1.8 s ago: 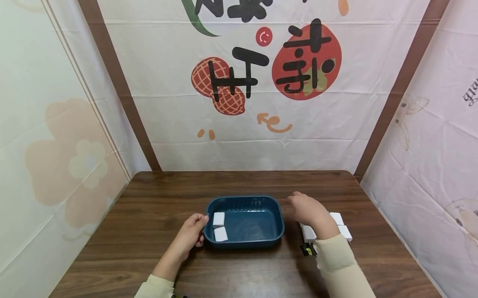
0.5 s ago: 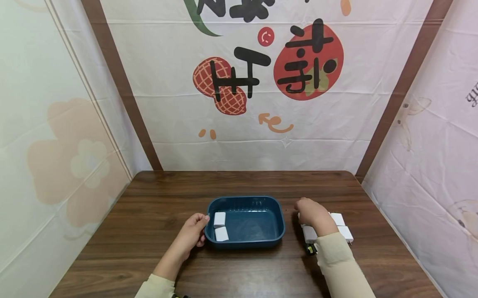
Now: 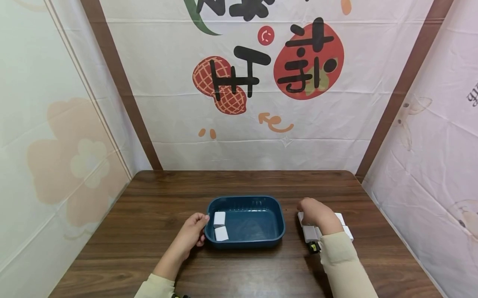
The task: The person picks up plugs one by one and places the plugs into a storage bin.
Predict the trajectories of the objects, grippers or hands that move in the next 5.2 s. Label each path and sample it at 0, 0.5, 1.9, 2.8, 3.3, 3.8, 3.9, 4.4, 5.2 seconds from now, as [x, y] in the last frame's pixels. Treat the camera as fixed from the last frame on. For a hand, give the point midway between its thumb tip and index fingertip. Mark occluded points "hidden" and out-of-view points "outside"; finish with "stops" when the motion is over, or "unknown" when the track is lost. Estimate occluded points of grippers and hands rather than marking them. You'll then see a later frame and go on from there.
white plug adapter: [301, 218] [301, 218] [301, 216] [299, 212] [298, 210] [296, 208] [294, 207] [287, 208] [275, 211]
right hand: [291, 216] [291, 216] [290, 216] [289, 211] [288, 209] [284, 207] [283, 206] [277, 207] [263, 210]

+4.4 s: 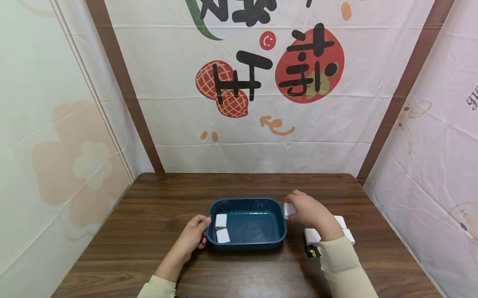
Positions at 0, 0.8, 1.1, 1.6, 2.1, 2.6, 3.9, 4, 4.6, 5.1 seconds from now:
white plug adapter: [289, 210] [276, 214] [273, 214] [267, 215] [258, 215] [252, 215] [237, 217] [236, 218] [234, 220] [233, 220]
right hand: [278, 210] [265, 212] [262, 213] [255, 214] [246, 213] [240, 214] [226, 217] stops

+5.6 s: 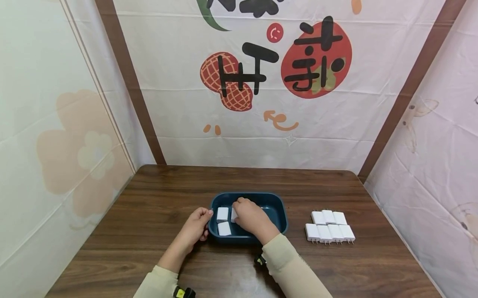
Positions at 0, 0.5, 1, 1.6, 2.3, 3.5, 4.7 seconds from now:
right hand: [224, 213] [223, 214] [222, 214] [221, 211] [225, 206] [255, 212] [277, 214]

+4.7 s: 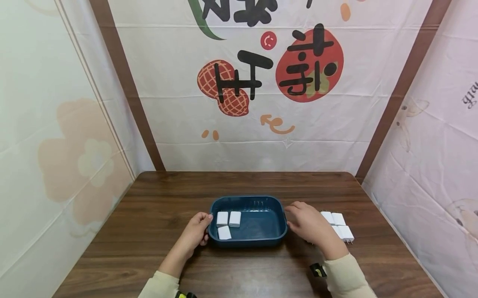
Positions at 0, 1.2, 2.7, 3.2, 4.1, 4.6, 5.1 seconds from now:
white plug adapter: [310, 232] [310, 232] [306, 232] [304, 232] [301, 231] [300, 225] [295, 219]
right hand: [276, 216] [294, 232] [295, 232] [291, 231] [290, 230] [288, 225] [283, 220]

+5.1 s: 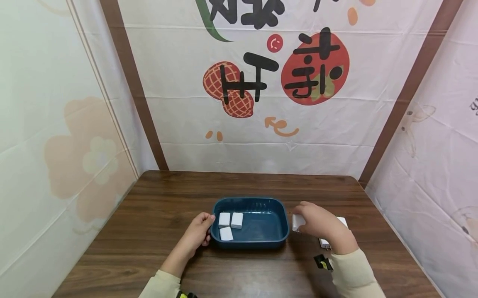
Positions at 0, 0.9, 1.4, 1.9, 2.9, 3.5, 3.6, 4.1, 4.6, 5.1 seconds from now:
white plug adapter: [297, 222] [279, 216] [272, 216] [266, 219] [254, 223] [249, 228] [249, 227] [246, 230] [244, 233] [241, 234]
right hand: [285, 222] [266, 215] [259, 216] [253, 218] [242, 222] [237, 226] [237, 226] [234, 229] [232, 233] [229, 234]

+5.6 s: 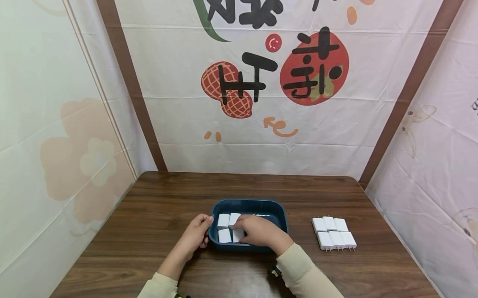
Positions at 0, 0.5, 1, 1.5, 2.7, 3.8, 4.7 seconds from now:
right hand: [225, 235] [224, 234] [223, 234] [224, 234] [235, 224] [261, 219] [287, 216]

